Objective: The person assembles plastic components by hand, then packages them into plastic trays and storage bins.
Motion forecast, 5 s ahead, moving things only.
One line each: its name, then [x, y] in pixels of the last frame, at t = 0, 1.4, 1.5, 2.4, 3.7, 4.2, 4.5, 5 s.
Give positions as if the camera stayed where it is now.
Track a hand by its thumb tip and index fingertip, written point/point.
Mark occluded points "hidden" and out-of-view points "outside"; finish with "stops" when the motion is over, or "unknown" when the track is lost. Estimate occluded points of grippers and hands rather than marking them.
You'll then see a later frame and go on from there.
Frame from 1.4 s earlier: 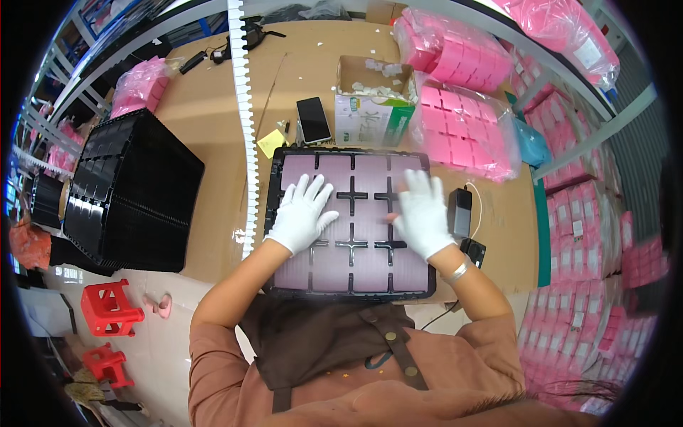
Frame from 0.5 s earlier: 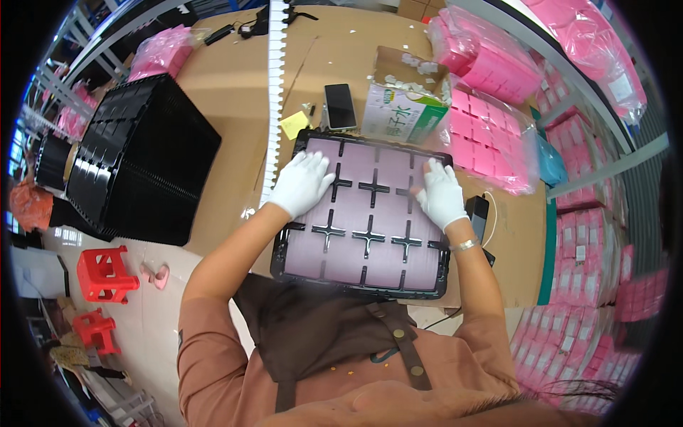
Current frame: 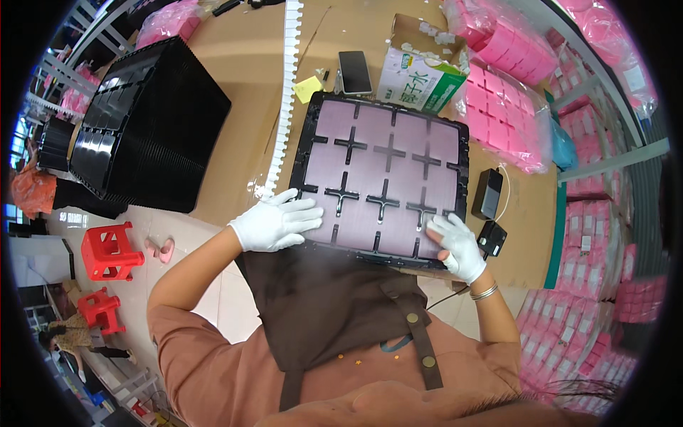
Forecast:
black plastic tray: [384, 177] [116, 117] [52, 164] [111, 114] stops
pink slotted foam sheet: [384, 177] [89, 142] [27, 208] hidden hidden hidden hidden hidden
long strip of white adhesive tabs: [288, 91] [288, 91] [288, 91] [288, 91] [283, 66] [274, 67] [274, 70] [276, 79]
left hand: [300, 240]/[317, 217] [80, 286]/[75, 269] [58, 320]/[51, 304] [118, 159]/[114, 147] [262, 171]/[264, 165] [255, 177]/[261, 175] [255, 179]/[260, 178] [261, 190]/[267, 188]
right hand: [438, 256]/[432, 230] [498, 228]/[494, 208] [484, 214]/[479, 203] [430, 203]/[425, 200] [283, 207]/[286, 200] [344, 113]/[347, 109] [345, 109]/[349, 108] [286, 198]/[288, 194]

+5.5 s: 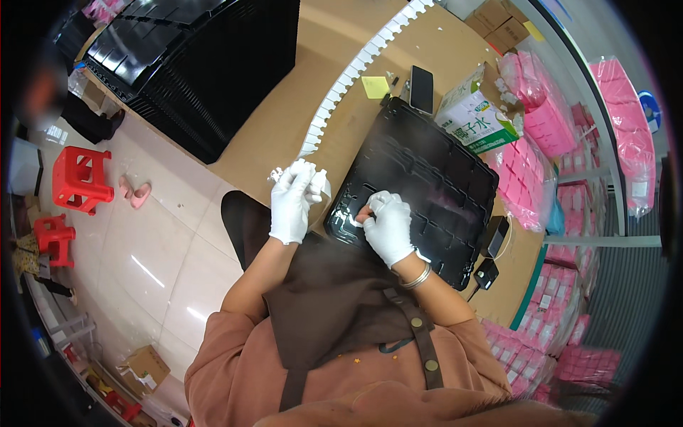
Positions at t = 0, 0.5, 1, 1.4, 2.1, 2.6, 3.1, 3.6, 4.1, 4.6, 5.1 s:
long strip of white adhesive tabs: [348, 77] [346, 82] [360, 73] [380, 64] [380, 71] [382, 84] [361, 75] [372, 77] [422, 74] [404, 71] [374, 78]
left hand: [307, 168]/[311, 167] [317, 178]/[320, 180] [330, 179]/[336, 166] [313, 161]/[313, 147] [345, 169]/[349, 163] [349, 190]/[353, 180] [303, 166]/[304, 150] [305, 161]/[305, 147] [342, 155]/[347, 143] [353, 167]/[356, 161] [318, 160]/[324, 150]
right hand: [363, 219]/[367, 217] [373, 222]/[377, 219] [356, 197]/[359, 193] [485, 185]/[485, 179] [490, 191]/[491, 194] [366, 197]/[369, 195] [461, 263]/[463, 262] [452, 267]/[458, 269] [515, 106]/[517, 105] [367, 180]/[369, 179] [463, 242]/[469, 244]

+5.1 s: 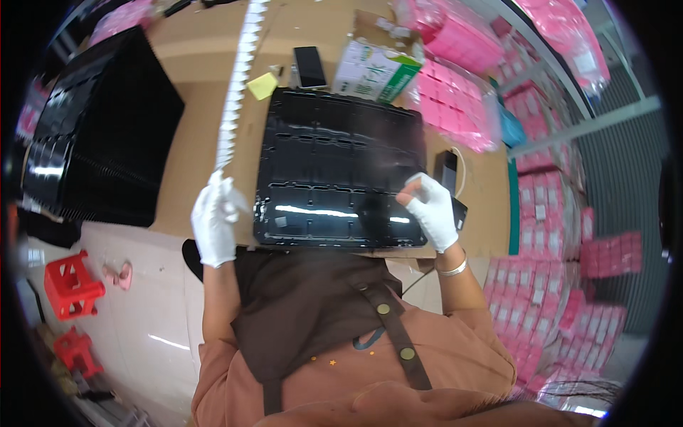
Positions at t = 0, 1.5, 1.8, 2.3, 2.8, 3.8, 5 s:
pink slotted foam sheet: hidden hidden hidden hidden hidden [452, 96] [345, 146]
long strip of white adhesive tabs: [237, 85] [261, 94] [263, 94] [236, 90] [244, 89] [275, 49] [275, 49]
left hand: [220, 184]/[225, 171] [270, 196]/[278, 197] [273, 193]/[281, 196] [226, 191]/[233, 181] [222, 190]/[228, 181] [369, 301]/[391, 286] [290, 157]/[288, 158]
right hand: [397, 199]/[405, 199] [303, 217]/[289, 215] [307, 217]/[301, 216] [394, 218]/[387, 215] [414, 227]/[424, 227] [431, 111]/[433, 110] [415, 168]/[413, 163]

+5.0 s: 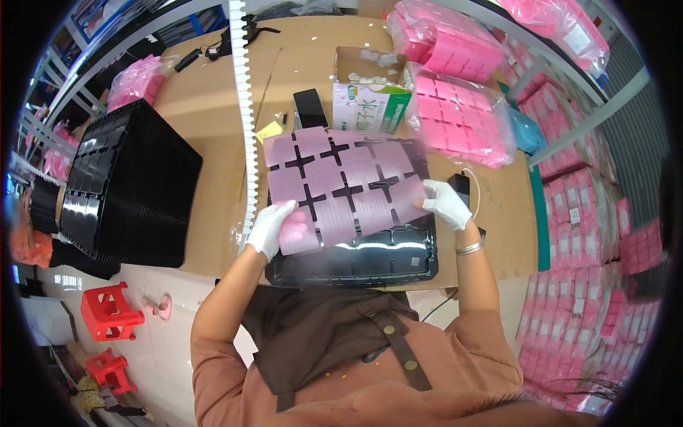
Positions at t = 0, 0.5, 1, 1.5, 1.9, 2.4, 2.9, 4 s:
pink slotted foam sheet: [346, 186] [353, 210] [352, 209] [350, 207] [350, 207] [350, 207] [350, 211] hidden
left hand: [292, 204]/[293, 204] [290, 245]/[271, 217] [283, 241]/[267, 220] [337, 190]/[331, 161] [309, 179]/[301, 163] [299, 229]/[300, 201] [286, 285]/[293, 274] [48, 307]/[43, 308]
right hand: [415, 199]/[415, 192] [421, 244]/[425, 258] [426, 243]/[432, 255] [372, 184]/[393, 150] [387, 190]/[406, 162] [407, 213]/[412, 186] [421, 281]/[420, 267] [384, 204]/[376, 189]

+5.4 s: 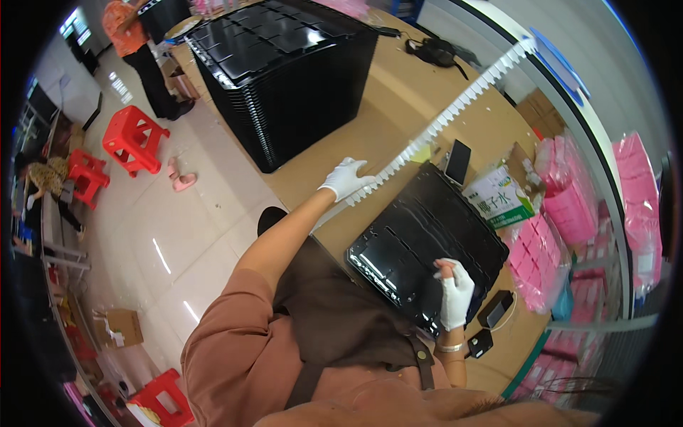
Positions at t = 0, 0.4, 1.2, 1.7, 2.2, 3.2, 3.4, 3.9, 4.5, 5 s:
long strip of white adhesive tabs: [440, 123] [414, 109] [400, 96] [420, 104] [424, 123] [386, 139] [396, 143] [409, 142] [431, 135] [427, 139]
left hand: [369, 176]/[364, 166] [375, 177]/[370, 181] [337, 169]/[338, 171] [345, 180]/[340, 176] [355, 193]/[353, 183] [342, 192]/[335, 184] [350, 202]/[344, 189] [363, 218]/[359, 202] [355, 206]/[359, 198] [370, 213]/[375, 208]
right hand: [444, 266]/[437, 264] [385, 219]/[384, 212] [442, 186]/[440, 186] [440, 194]/[441, 195] [373, 217]/[373, 217] [377, 271]/[380, 269] [386, 252]/[389, 252] [380, 233]/[382, 232] [497, 255]/[497, 256] [514, 262]/[513, 263]

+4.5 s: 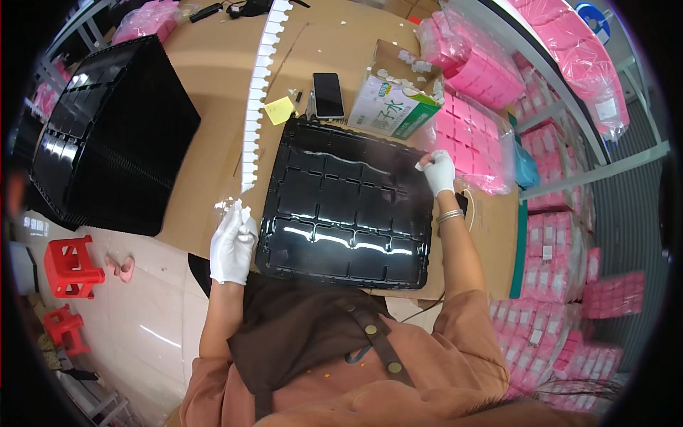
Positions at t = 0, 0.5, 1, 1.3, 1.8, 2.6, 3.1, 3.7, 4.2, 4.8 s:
long strip of white adhesive tabs: [256, 98] [246, 109] [251, 116] [256, 106] [255, 112] [256, 116] [260, 123] [261, 133] [204, 123] [227, 108]
left hand: [234, 216]/[238, 202] [248, 218]/[253, 206] [244, 228]/[250, 221] [248, 224]/[254, 219] [251, 222]/[256, 215] [254, 225]/[259, 219] [268, 228]/[273, 221] [260, 231]/[269, 221] [209, 218]/[216, 207] [213, 219]/[219, 212]
right hand: [422, 162]/[423, 162] [441, 165]/[441, 167] [411, 157]/[410, 158] [421, 161]/[423, 161] [446, 164]/[443, 162] [416, 163]/[419, 163] [340, 218]/[342, 219] [286, 233]/[288, 233] [412, 262]/[416, 261] [427, 257]/[435, 257]

